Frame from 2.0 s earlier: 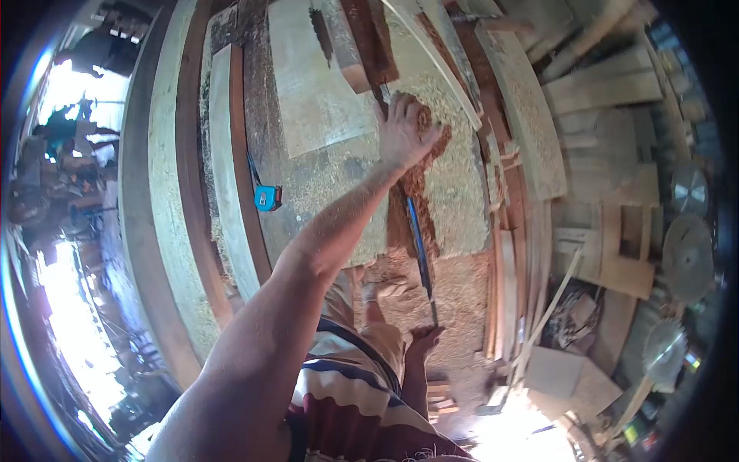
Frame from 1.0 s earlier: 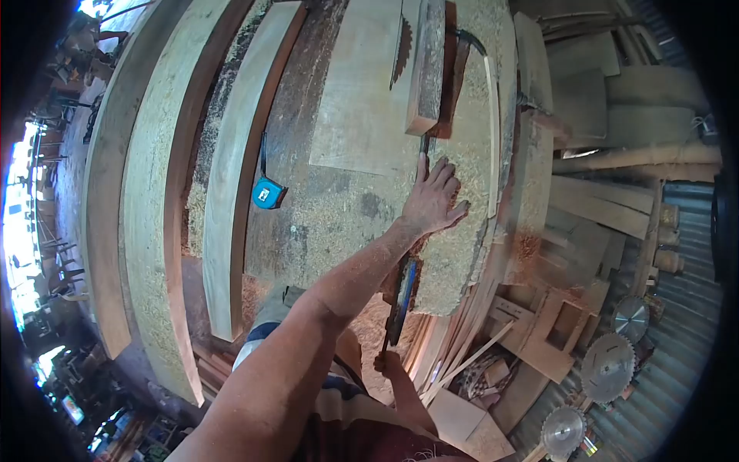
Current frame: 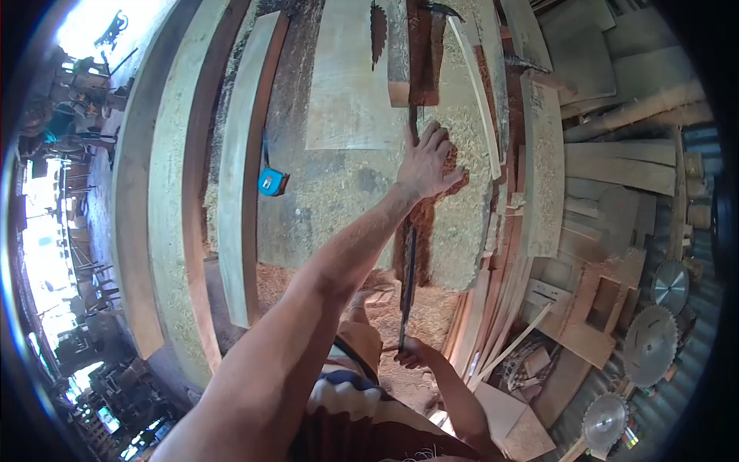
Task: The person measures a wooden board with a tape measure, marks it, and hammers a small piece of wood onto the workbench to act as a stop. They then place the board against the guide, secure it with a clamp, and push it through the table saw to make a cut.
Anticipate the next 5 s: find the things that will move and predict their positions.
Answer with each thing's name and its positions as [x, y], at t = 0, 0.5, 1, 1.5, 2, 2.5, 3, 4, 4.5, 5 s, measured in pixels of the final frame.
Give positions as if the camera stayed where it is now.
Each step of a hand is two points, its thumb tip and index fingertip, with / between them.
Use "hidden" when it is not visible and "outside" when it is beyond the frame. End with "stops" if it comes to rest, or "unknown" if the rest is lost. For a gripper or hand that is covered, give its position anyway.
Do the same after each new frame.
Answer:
long blue and black bar clamp: [410, 260] [411, 283] [410, 281] [410, 269] [408, 267] [413, 259] stops
left hand: [459, 172]/[446, 145] [462, 183]/[457, 147] [462, 190]/[458, 163] [463, 188]/[460, 163] [460, 182]/[450, 155] [460, 180]/[450, 155] [461, 182]/[453, 157] [462, 186]/[452, 159] [307, 190]/[304, 181] [276, 195]/[278, 165]
right hand: [395, 340]/[385, 349] [414, 359]/[421, 348] [402, 352]/[393, 339] [405, 348]/[386, 344] [413, 345]/[401, 339] [400, 347]/[401, 353] [406, 338]/[391, 347] [409, 336]/[391, 350] [483, 355]/[493, 349] [292, 203]/[308, 195]

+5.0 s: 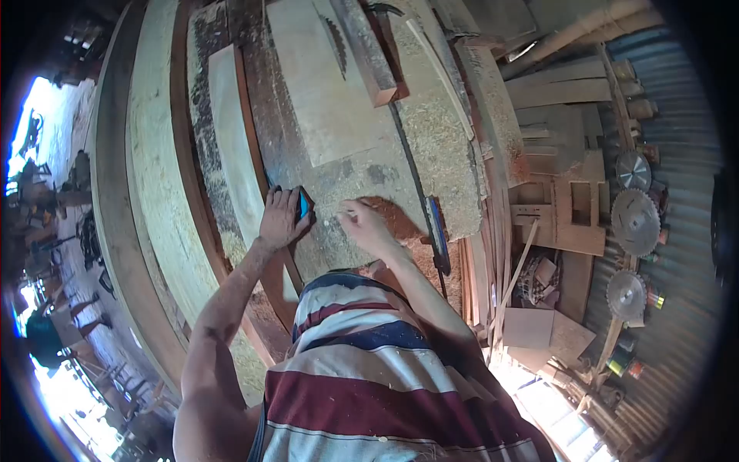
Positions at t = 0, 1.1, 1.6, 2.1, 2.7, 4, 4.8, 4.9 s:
blue and orange tape measure: [301, 204] [294, 99] [293, 93] [291, 94] [282, 91] [260, 43] [265, 55] [280, 98]
claw hammer with wooden handle: [390, 14] [390, 41] [405, 64] [419, 93] [421, 90] [420, 90] [419, 91] [423, 95]
left hand: [309, 216]/[299, 189] [305, 95]/[303, 96] [307, 88]/[302, 90] [307, 87]/[304, 86] [295, 84]/[288, 88] [286, 32]/[274, 41] [289, 31]/[284, 41] [301, 74]/[299, 85]
right hand: [340, 216]/[344, 204] [398, 66]/[410, 60] [407, 91]/[419, 90] [420, 124]/[431, 131] [422, 120]/[427, 129] [420, 119]/[426, 128] [421, 119]/[426, 131] [424, 119]/[431, 137]

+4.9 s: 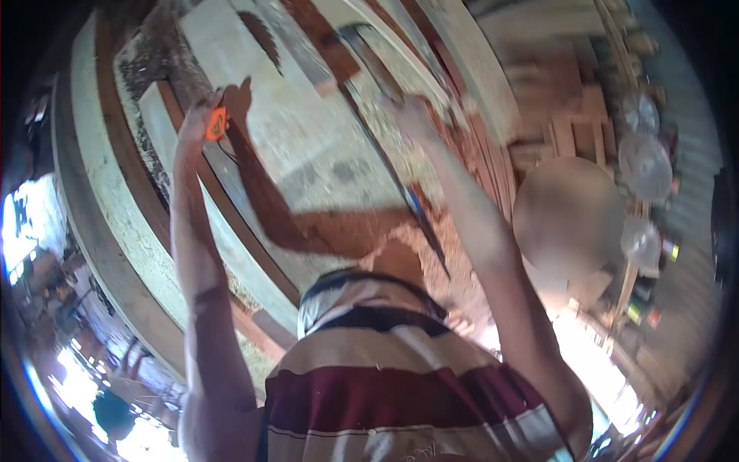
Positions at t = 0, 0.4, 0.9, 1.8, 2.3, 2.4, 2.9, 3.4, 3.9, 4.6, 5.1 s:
blue and orange tape measure: [216, 122] [322, 184] [355, 136] [320, 244] [240, 181] [227, 146] [220, 117] stops
claw hammer with wooden handle: [375, 67] [415, 163] [393, 181] [354, 212] [370, 223] [360, 211] [360, 207] [361, 207] [361, 208] [405, 238] [400, 239]
left hand: [225, 95]/[229, 102] [332, 161]/[332, 166] [367, 121]/[356, 124] [344, 243]/[316, 205] [249, 176]/[247, 176] [233, 141]/[229, 144] [226, 114]/[225, 118] stops
right hand: [380, 99]/[395, 117] [424, 225]/[436, 215] [409, 284]/[417, 278] [353, 241]/[358, 227] [363, 196]/[376, 184] [360, 222]/[372, 201] [363, 222]/[371, 204] [363, 221]/[371, 205] [363, 220]/[372, 204] [403, 248]/[411, 244] [394, 248]/[400, 252]

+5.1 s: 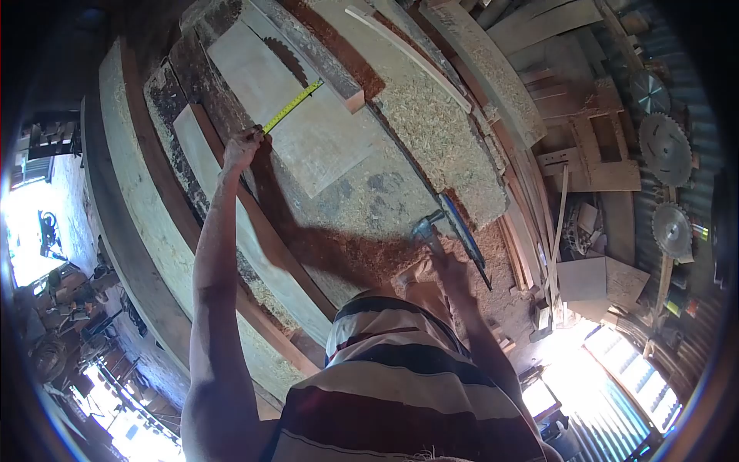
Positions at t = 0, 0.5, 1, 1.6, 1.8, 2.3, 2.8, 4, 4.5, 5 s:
blue and orange tape measure: [255, 136] [255, 137] [207, 97] [203, 100] [205, 98] [205, 98] [321, 208] [378, 311] [375, 346] [256, 289]
claw hammer with wooden handle: [438, 248] [402, 218] [388, 189] [390, 194] [391, 195] [392, 197] [397, 239] [404, 232] stops
long blue and black bar clamp: [455, 219] [455, 219] [455, 219] [455, 219] [455, 219] [455, 219] [455, 219] [448, 202] [456, 201] [456, 225]
left hand: [260, 133]/[260, 136] [257, 135]/[260, 139] [218, 87]/[216, 95] [218, 83]/[214, 94] [218, 82]/[215, 93] [216, 83]/[216, 91] [329, 194]/[326, 186] [394, 312]/[380, 309] [385, 340]/[377, 341] [257, 286]/[244, 285]
right hand: [432, 258]/[439, 262] [399, 232]/[416, 228] [398, 189]/[389, 179] [401, 193]/[391, 170] [401, 200]/[391, 178] [399, 192]/[393, 196] [398, 252]/[412, 241] [486, 274]/[483, 285] [482, 280]/[485, 287] [475, 313]/[475, 302]

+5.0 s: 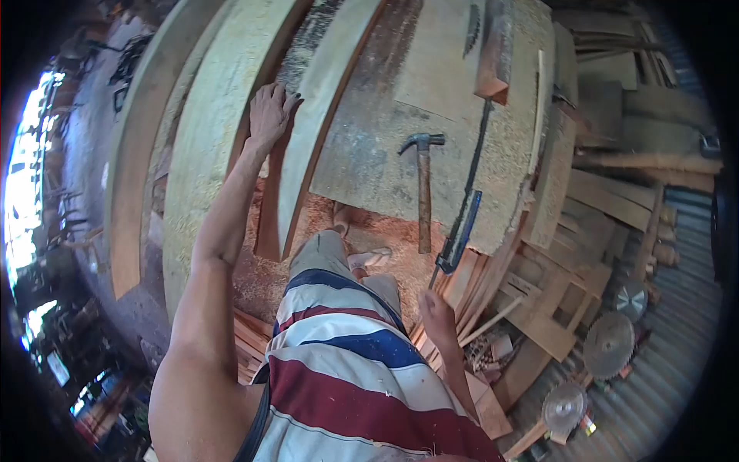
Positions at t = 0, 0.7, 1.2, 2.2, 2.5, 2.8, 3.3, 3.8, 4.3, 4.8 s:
claw hammer with wooden handle: [424, 189] [388, 212] [296, 154] stops
short pale wooden board: [314, 115] [319, 116] [372, 156] [396, 137] [396, 138] [397, 137] [416, 140] [392, 127] [363, 242] [400, 282]
left hand: [295, 96]/[284, 86] [281, 213]/[286, 217] [358, 252]/[365, 240] [388, 141]/[368, 103] [379, 132]/[370, 100] [367, 137]/[373, 112] [405, 154]/[388, 120] [401, 160]/[374, 121] [349, 236]/[380, 256] [396, 306]/[393, 276]
right hand: [420, 300]/[423, 293] [385, 251]/[399, 238] [356, 257]/[352, 258] [449, 280]/[452, 276] [469, 228]/[467, 224] [473, 224]/[471, 217] [477, 262]/[475, 258] [365, 238]/[383, 224] [332, 341]/[367, 326] [381, 366]/[388, 352]

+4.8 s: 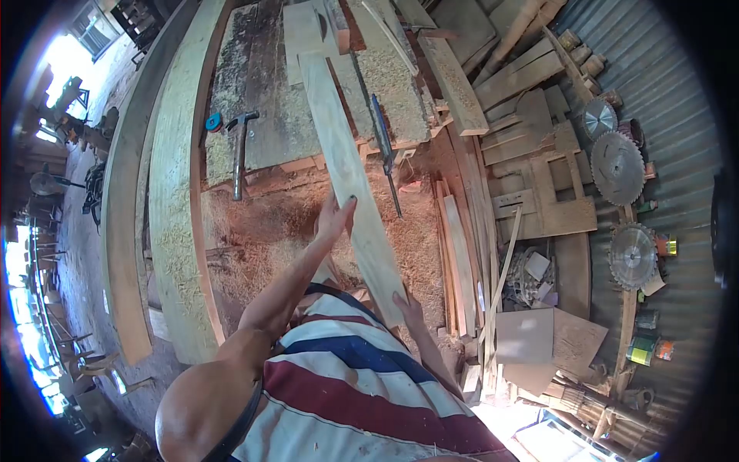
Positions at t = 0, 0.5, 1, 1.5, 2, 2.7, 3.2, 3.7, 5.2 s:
short pale wooden board: [350, 185] [356, 149] [355, 133] [349, 123] [346, 115] [342, 96] [338, 82] [332, 69] [330, 61]
left hand: [355, 200]/[341, 183] [361, 142]/[342, 131] [357, 135]/[338, 124] [353, 124]/[334, 112] [349, 111]/[333, 101] [338, 91]/[327, 88] [333, 81]/[322, 79] [328, 72]/[315, 68] [350, 148]/[333, 112]
right hand: [394, 294]/[397, 282] [392, 257]/[397, 246] [390, 245]/[394, 238] [386, 233]/[390, 226] [381, 217]/[386, 212] [374, 192]/[377, 192] [370, 177]/[373, 177] [365, 158]/[368, 159] [355, 119]/[360, 129]

